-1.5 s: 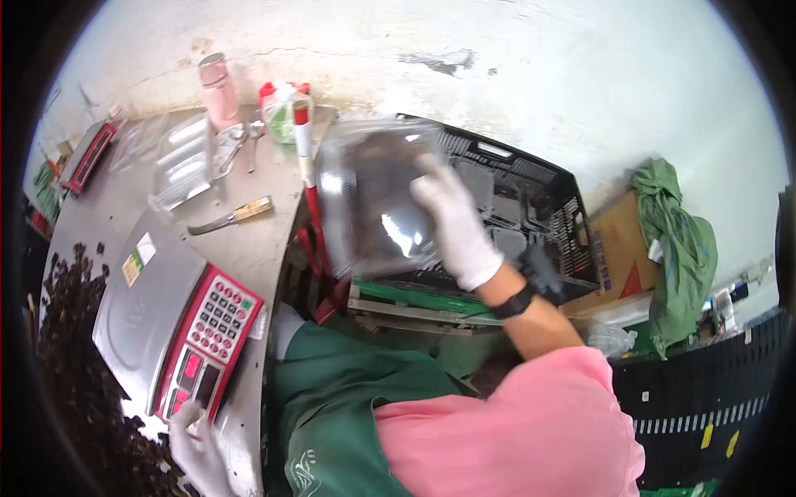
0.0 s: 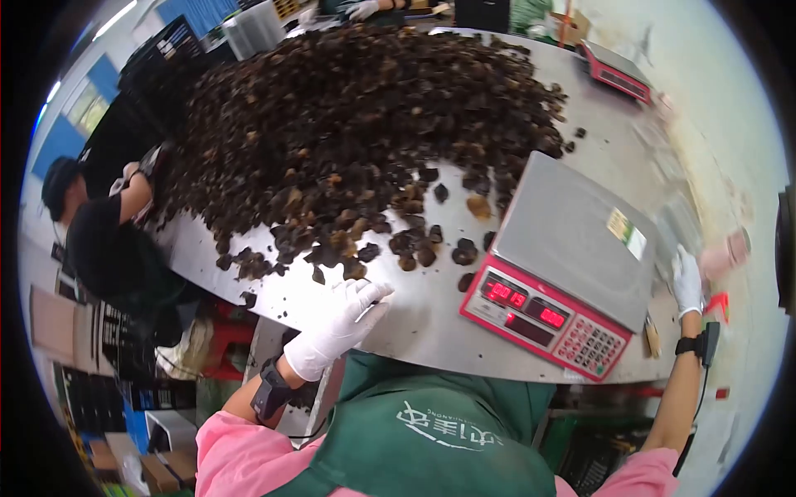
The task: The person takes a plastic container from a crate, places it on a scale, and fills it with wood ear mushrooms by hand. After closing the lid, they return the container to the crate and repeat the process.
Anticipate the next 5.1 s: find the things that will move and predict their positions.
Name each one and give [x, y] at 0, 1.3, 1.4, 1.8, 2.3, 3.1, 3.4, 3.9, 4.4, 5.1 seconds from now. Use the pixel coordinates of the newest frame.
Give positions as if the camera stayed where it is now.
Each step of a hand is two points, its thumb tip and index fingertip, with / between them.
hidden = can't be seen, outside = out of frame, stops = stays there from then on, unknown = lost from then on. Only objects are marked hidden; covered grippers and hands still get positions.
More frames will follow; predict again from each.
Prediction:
handful of wood ear mushrooms: hidden hidden hidden hidden hidden [376, 230] [380, 245] [363, 224] [568, 220] [569, 241]
left hand: [382, 309]/[386, 294] [426, 145]/[427, 140] [432, 152]/[435, 148] [431, 157]/[429, 155] [297, 252]/[297, 251] [407, 245]/[401, 188] [389, 252]/[394, 231] [346, 200]/[359, 205] [567, 238]/[578, 214] [354, 178]/[330, 143]
right hand: [676, 261]/[679, 247] [463, 356]/[453, 333] [451, 350]/[442, 329] [448, 347]/[440, 328] [449, 347]/[439, 328] stops

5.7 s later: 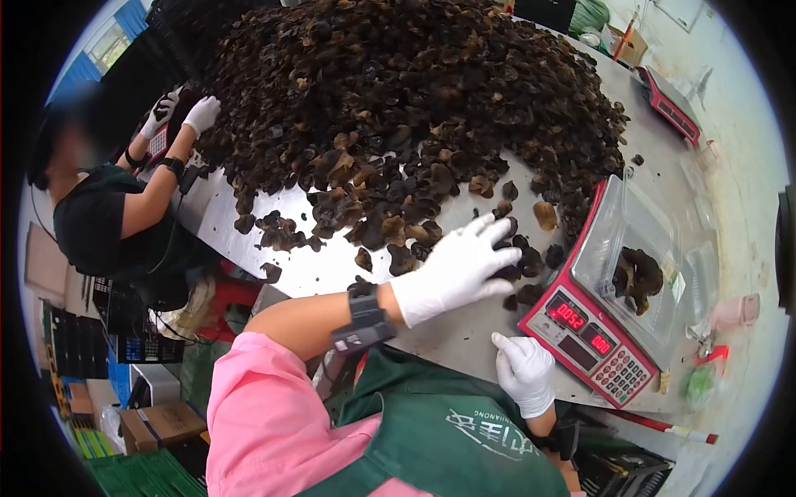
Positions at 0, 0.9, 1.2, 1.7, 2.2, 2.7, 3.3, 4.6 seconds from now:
handful of wood ear mushrooms: hidden hidden hidden hidden [439, 260] [442, 264] [430, 278] [661, 300]
left hand: [501, 279]/[512, 250] [403, 156]/[397, 153] [440, 178]/[437, 163] [483, 251]/[488, 241] [381, 273]/[378, 250] [421, 288]/[419, 237] [410, 310]/[407, 257] [662, 310]/[679, 277]
right hand: [505, 352]/[495, 337] [501, 352]/[496, 338] [501, 352]/[496, 338] [501, 352]/[497, 339] [473, 344]/[478, 302] [453, 292]/[473, 248] [454, 298]/[463, 274] [682, 341]/[692, 323]

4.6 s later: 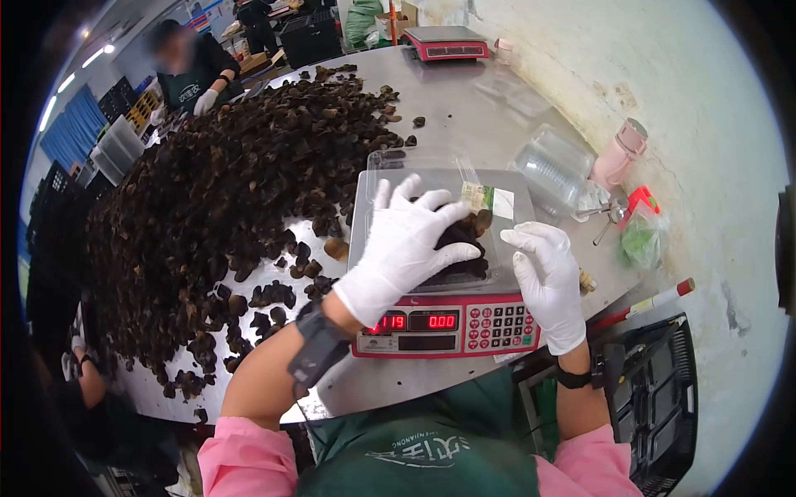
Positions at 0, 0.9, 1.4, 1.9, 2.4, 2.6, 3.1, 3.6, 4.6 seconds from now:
dark wood ear mushroom piece: hidden [396, 216] [402, 214] [421, 176] hidden hidden hidden hidden hidden
left hand: [468, 251]/[463, 207] [402, 257]/[388, 193] [396, 222]/[390, 202] [403, 197]/[403, 182] [402, 223]/[391, 165] [428, 273]/[412, 208] [357, 244]/[348, 211] [416, 260]/[404, 220] [339, 298]/[331, 267]
right hand: [517, 259]/[510, 236] [487, 260]/[490, 222] [497, 251]/[492, 224] [520, 257]/[515, 236] [517, 245]/[510, 220] [473, 222]/[460, 190] [505, 233]/[497, 212] [472, 246]/[478, 225] [508, 181]/[491, 181]

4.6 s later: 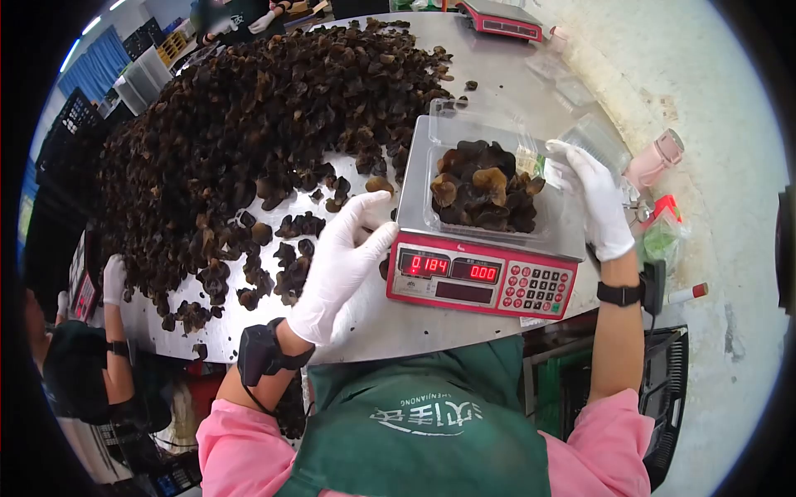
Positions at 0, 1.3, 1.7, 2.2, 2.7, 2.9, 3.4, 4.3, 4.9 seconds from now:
clear plastic clamshell container: [485, 184] [485, 184] [485, 184] [487, 179] [492, 191] [491, 190] [491, 213] [641, 407] hidden
light brown wood ear mushroom piece: [489, 184] [355, 180] hidden hidden hidden hidden hidden hidden hidden
left hand: [394, 229]/[387, 197] [343, 178]/[347, 165] [393, 219]/[397, 208] [430, 206]/[424, 198] [428, 210]/[431, 203] [431, 221]/[426, 211] [436, 265]/[424, 252] [314, 271]/[322, 264] [245, 330]/[243, 320]
right hand: [570, 150]/[552, 148] [599, 200]/[585, 188] [600, 173]/[583, 160] [562, 106]/[531, 110] [551, 230]/[548, 230] [550, 230]/[546, 230] [556, 259]/[556, 242] [667, 394]/[685, 395] [593, 178]/[595, 172]

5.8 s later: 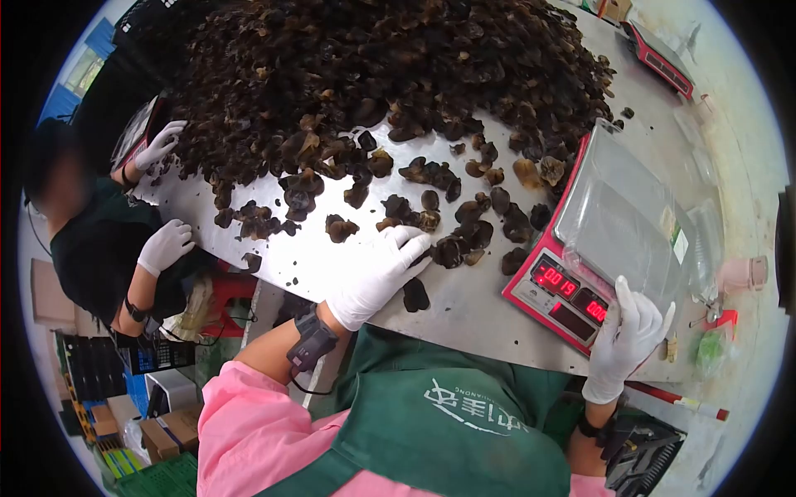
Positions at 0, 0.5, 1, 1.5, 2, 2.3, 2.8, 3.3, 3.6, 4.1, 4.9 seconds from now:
handful of wood ear mushrooms: [408, 255] [626, 245] [614, 246] [614, 246] [614, 246] [614, 246] hidden hidden hidden hidden hidden
handful of wood ear mushrooms: hidden hidden [463, 242] [463, 242] [463, 242] [464, 243] [600, 242] hidden hidden hidden hidden
handful of wood ear mushrooms: hidden hidden hidden hidden [401, 234] [391, 237] [421, 304] [479, 265] [648, 231] hidden hidden
left hand: [424, 265]/[430, 243] [637, 254]/[641, 236] [427, 230]/[415, 224] [268, 298]/[254, 278] [423, 266]/[421, 199] [404, 242]/[407, 230] [426, 336]/[433, 296] [496, 288]/[499, 269] [649, 258]/[656, 236] [542, 307]/[573, 283] [413, 243]/[421, 222]
right hand: [613, 301]/[617, 283] [617, 310]/[618, 283] [565, 345]/[563, 321] [458, 324]/[452, 305] [451, 278]/[451, 273] [461, 250]/[461, 237] [617, 252]/[624, 230] [664, 302]/[659, 288] [686, 339]/[690, 320] outside outside

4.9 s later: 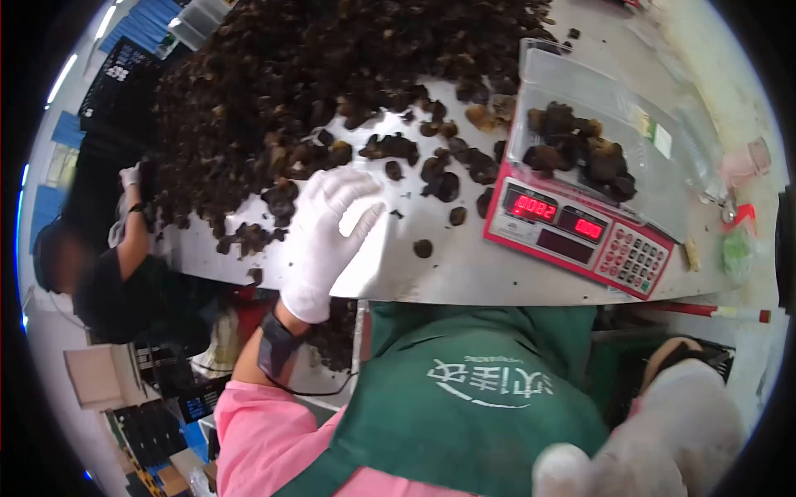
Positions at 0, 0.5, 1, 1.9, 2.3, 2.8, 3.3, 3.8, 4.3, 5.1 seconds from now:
handful of wood ear mushrooms: [440, 178] [460, 170] [394, 143] [354, 161] [382, 139] [389, 129] [606, 131] hidden hidden hidden
left hand: [371, 208]/[372, 187] [467, 197]/[470, 176] [405, 145]/[402, 127] [372, 170]/[364, 153] [399, 134]/[391, 131] [409, 127]/[401, 121] [621, 165]/[615, 137] [333, 62]/[300, 31] [305, 76]/[278, 73] [410, 199]/[417, 164]
right hand: outside/[558, 464] [484, 301]/[479, 301] [485, 293]/[474, 293] [486, 292]/[474, 291] [488, 292]/[475, 294] [488, 291]/[474, 293] [489, 291]/[476, 290] [494, 288]/[474, 290] [492, 287]/[470, 289] [490, 286]/[476, 287]

